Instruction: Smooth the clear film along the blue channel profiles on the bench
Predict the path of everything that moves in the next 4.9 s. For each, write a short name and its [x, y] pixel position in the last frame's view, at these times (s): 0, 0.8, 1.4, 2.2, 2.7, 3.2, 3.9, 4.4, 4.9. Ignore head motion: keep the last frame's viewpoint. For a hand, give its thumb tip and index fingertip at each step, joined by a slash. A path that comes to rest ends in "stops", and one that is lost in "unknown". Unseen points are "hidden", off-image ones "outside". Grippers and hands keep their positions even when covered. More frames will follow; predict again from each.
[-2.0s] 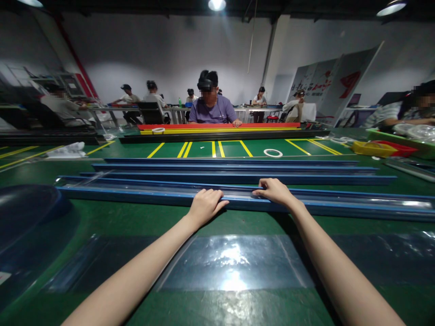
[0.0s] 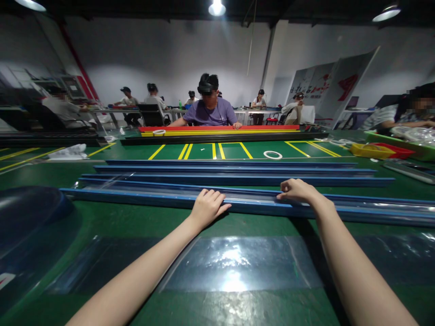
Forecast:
blue channel profile lined with clear film: [256, 201] [256, 201] [269, 201] [272, 202] stops
right hand: [278, 197]/[283, 196] [250, 193]/[253, 192] [263, 193]/[265, 192] [255, 194]/[267, 194] [255, 194]/[269, 193] unknown

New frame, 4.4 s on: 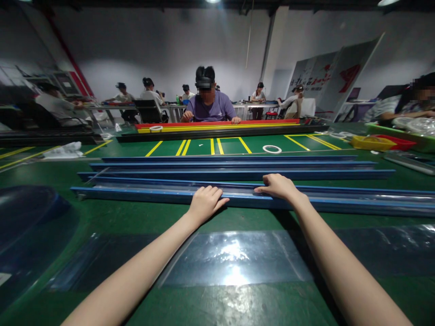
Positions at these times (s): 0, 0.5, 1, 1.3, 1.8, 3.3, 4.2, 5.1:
blue channel profile lined with clear film: [272, 197] [271, 197] [270, 197] [272, 197] [285, 200] [299, 200] stops
right hand: [255, 189]/[266, 188] [251, 188]/[257, 185] [246, 187]/[248, 186] [246, 186]/[247, 186] [260, 187]/[260, 189] [257, 192]/[258, 189] [263, 192]/[262, 189] [263, 193]/[262, 188]

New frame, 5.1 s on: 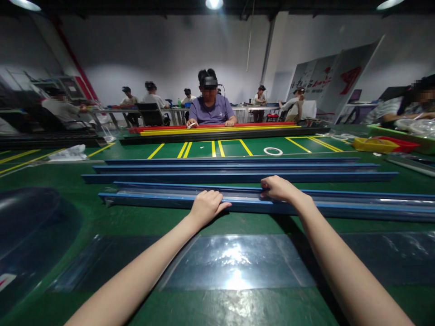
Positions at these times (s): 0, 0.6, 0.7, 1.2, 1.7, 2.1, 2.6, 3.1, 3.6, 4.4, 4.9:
right hand: [264, 195]/[263, 191] [264, 195]/[264, 191] [264, 195]/[264, 191] [255, 194]/[263, 192] [251, 194]/[261, 191] [253, 194]/[262, 192] [253, 194]/[261, 191] [246, 193]/[248, 189] [247, 193]/[248, 189] [260, 192]/[261, 191] [255, 193]/[264, 192]

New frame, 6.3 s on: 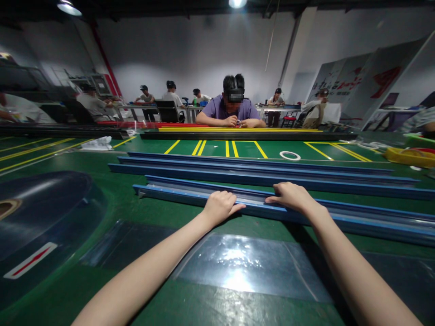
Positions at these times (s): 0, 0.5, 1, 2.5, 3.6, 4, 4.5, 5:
blue channel profile lined with clear film: [326, 216] [326, 216] [326, 216] [322, 216] [316, 217] [322, 228] [308, 225] [303, 224]
left hand: [245, 207]/[231, 205] [245, 207]/[231, 205] [245, 206]/[231, 205] [208, 204]/[198, 199] [207, 205]/[197, 205] [204, 217]/[193, 217] [188, 219]/[187, 211] [180, 216]/[171, 213]
right hand: [266, 199]/[277, 197] [266, 199]/[276, 197] [266, 199]/[276, 197] [238, 197]/[245, 194] [237, 203]/[245, 198] [228, 217]/[241, 203] [217, 203]/[224, 203] [212, 204]/[220, 203]

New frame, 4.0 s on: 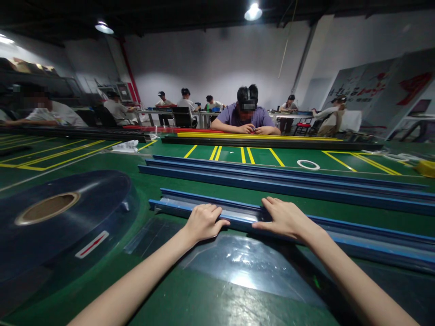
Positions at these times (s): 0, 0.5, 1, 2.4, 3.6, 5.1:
blue channel profile lined with clear film: [353, 241] [337, 237] [331, 235] stops
left hand: [229, 220]/[217, 219] [214, 221]/[213, 213] [206, 218]/[196, 214] [201, 215]/[192, 210] [201, 214]/[190, 212] [201, 214]/[190, 205]
right hand: [253, 222]/[263, 210] [240, 208]/[246, 208] [235, 209]/[241, 209] stops

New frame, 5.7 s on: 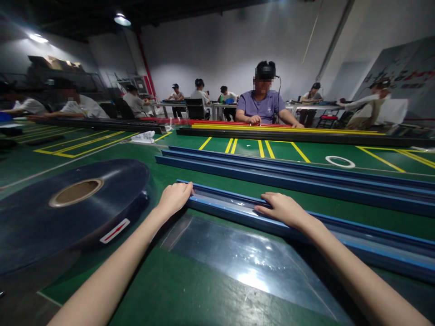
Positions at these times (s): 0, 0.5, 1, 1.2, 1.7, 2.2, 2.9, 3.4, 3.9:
blue channel profile lined with clear film: [385, 249] [385, 249] [376, 247] [370, 246] [374, 248] [427, 263] outside [355, 223] [305, 201]
left hand: [192, 185]/[192, 196] [183, 187]/[186, 194] [185, 185]/[185, 193] [186, 183]/[184, 193] [184, 182]/[178, 186] [252, 208]/[251, 196] [338, 245]/[313, 213] [274, 207]/[268, 190] [241, 189]/[239, 174]
right hand: [256, 206]/[263, 207] [256, 206]/[263, 207] [255, 206]/[261, 206] [251, 203]/[258, 205] [248, 201]/[251, 200] [287, 218]/[285, 208] [380, 226]/[371, 228] [365, 221]/[356, 210] [340, 211]/[339, 192]

